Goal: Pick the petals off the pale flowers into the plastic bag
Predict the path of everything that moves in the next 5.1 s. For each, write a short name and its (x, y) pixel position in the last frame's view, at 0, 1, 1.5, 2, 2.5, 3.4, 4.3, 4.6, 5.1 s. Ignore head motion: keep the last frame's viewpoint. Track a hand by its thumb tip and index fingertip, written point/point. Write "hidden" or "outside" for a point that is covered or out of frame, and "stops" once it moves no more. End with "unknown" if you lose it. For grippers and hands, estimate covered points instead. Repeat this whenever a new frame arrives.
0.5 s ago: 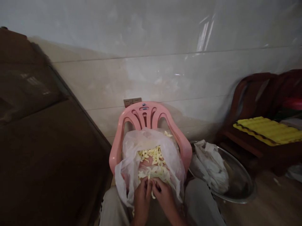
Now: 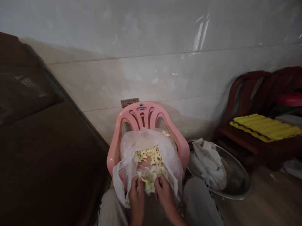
pale flower sprig: (146, 183) (147, 185) (149, 183) (132, 181) (146, 184) (149, 183) (146, 184) (148, 184) (150, 182)
left hand: (140, 177)/(142, 178) (144, 178)/(145, 177) (149, 182)/(149, 179) (127, 175)/(130, 175) (142, 177)/(143, 177) (148, 181)/(149, 180) (142, 178)/(144, 177) (145, 178)/(146, 178) (150, 182)/(151, 181)
right hand: (154, 178)/(155, 183) (149, 181)/(145, 182) (150, 181)/(149, 188) (160, 172)/(161, 181) (151, 179)/(148, 186) (149, 183)/(151, 189) (153, 178)/(150, 184) (149, 181)/(146, 186) (150, 182)/(150, 188)

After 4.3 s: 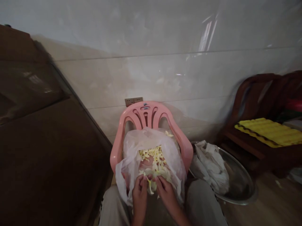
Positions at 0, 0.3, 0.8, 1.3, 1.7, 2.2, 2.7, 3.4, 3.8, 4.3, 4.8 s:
pale flower sprig: (149, 183) (151, 182) (153, 181) (155, 182) (137, 178) (150, 182) (152, 182) (153, 181) (156, 184) (152, 184) (148, 184)
left hand: (145, 177)/(146, 176) (148, 177)/(149, 177) (153, 181)/(153, 180) (153, 182)/(152, 180) (132, 174)/(132, 174) (145, 177)/(144, 176) (151, 180)/(151, 179) (152, 180)/(152, 178) (156, 181)/(156, 181) (149, 178)/(151, 181) (146, 176)/(147, 177)
right hand: (156, 177)/(152, 183) (152, 180)/(148, 185) (153, 181)/(152, 187) (156, 178)/(157, 185) (161, 174)/(162, 182) (155, 179)/(152, 183) (154, 180)/(151, 184) (154, 182)/(152, 183) (158, 176)/(157, 183) (155, 179)/(154, 183) (152, 183)/(151, 188)

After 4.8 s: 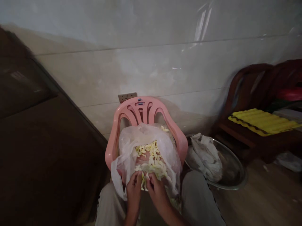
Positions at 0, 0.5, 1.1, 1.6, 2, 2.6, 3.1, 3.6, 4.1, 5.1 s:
pale flower sprig: (143, 180) (147, 179) (133, 178) (142, 178) (144, 182) (146, 180) (135, 175) (142, 177) (146, 178) (148, 179)
left hand: (141, 172)/(142, 172) (148, 173)/(149, 173) (131, 171)/(133, 172) (141, 170)/(144, 170) (143, 173)/(145, 172) (146, 172)/(149, 174) (133, 169)/(137, 170) (140, 170)/(143, 171) (145, 172)/(147, 172) (148, 174)/(150, 177)
right hand: (147, 178)/(146, 183) (151, 176)/(150, 177) (149, 180)/(145, 177) (150, 174)/(149, 181) (146, 177)/(145, 180) (149, 177)/(149, 182) (157, 173)/(159, 178) (149, 176)/(147, 183) (148, 177)/(144, 177) (148, 178)/(149, 186)

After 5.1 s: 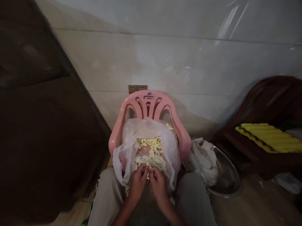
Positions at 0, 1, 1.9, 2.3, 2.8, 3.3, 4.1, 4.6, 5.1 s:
pale flower sprig: (148, 169) (138, 163) (149, 170) (148, 170) (150, 172) (136, 161) (149, 171) (151, 170) (137, 160)
left hand: (148, 165)/(150, 168) (137, 159)/(141, 162) (148, 167)/(151, 170) (149, 167)/(151, 168) (151, 172)/(149, 175) (137, 160)/(138, 161) (149, 167)/(149, 170) (149, 172)/(150, 164) (136, 162)/(137, 163)
right hand: (149, 169)/(148, 176) (154, 167)/(153, 175) (150, 168)/(148, 174) (149, 170)/(150, 176) (153, 171)/(153, 177) (159, 167)/(158, 173) (152, 166)/(151, 171) (152, 170)/(151, 171) (153, 170)/(152, 172)

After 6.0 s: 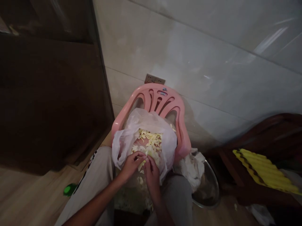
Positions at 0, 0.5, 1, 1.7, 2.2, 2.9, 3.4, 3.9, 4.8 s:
pale flower sprig: (145, 159) (146, 159) (146, 159) (145, 159) (133, 147) (144, 157) stops
left hand: (145, 156)/(146, 157) (147, 157)/(147, 158) (147, 157)/(147, 159) (144, 158)/(146, 160) (132, 146)/(133, 148) (144, 156)/(145, 158) (146, 156)/(146, 158) (144, 152)/(143, 159) (144, 153)/(144, 158)
right hand: (147, 160)/(145, 155) (150, 159)/(144, 157) (150, 159)/(146, 165) (148, 160)/(145, 160) (148, 164)/(148, 167) (146, 161)/(144, 156) (148, 160)/(145, 157) (147, 160)/(144, 159) (147, 160)/(143, 159)

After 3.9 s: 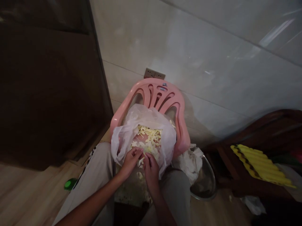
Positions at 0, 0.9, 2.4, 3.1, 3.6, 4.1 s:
left hand: (144, 148)/(142, 155) (143, 149)/(143, 154) (145, 155)/(145, 158) (123, 143)/(125, 144) (105, 144)/(105, 147) unknown
right hand: (146, 156)/(143, 155) (146, 156)/(143, 155) (148, 156)/(146, 160) (156, 155)/(156, 154) (142, 182)/(141, 180) (124, 186)/(121, 190)

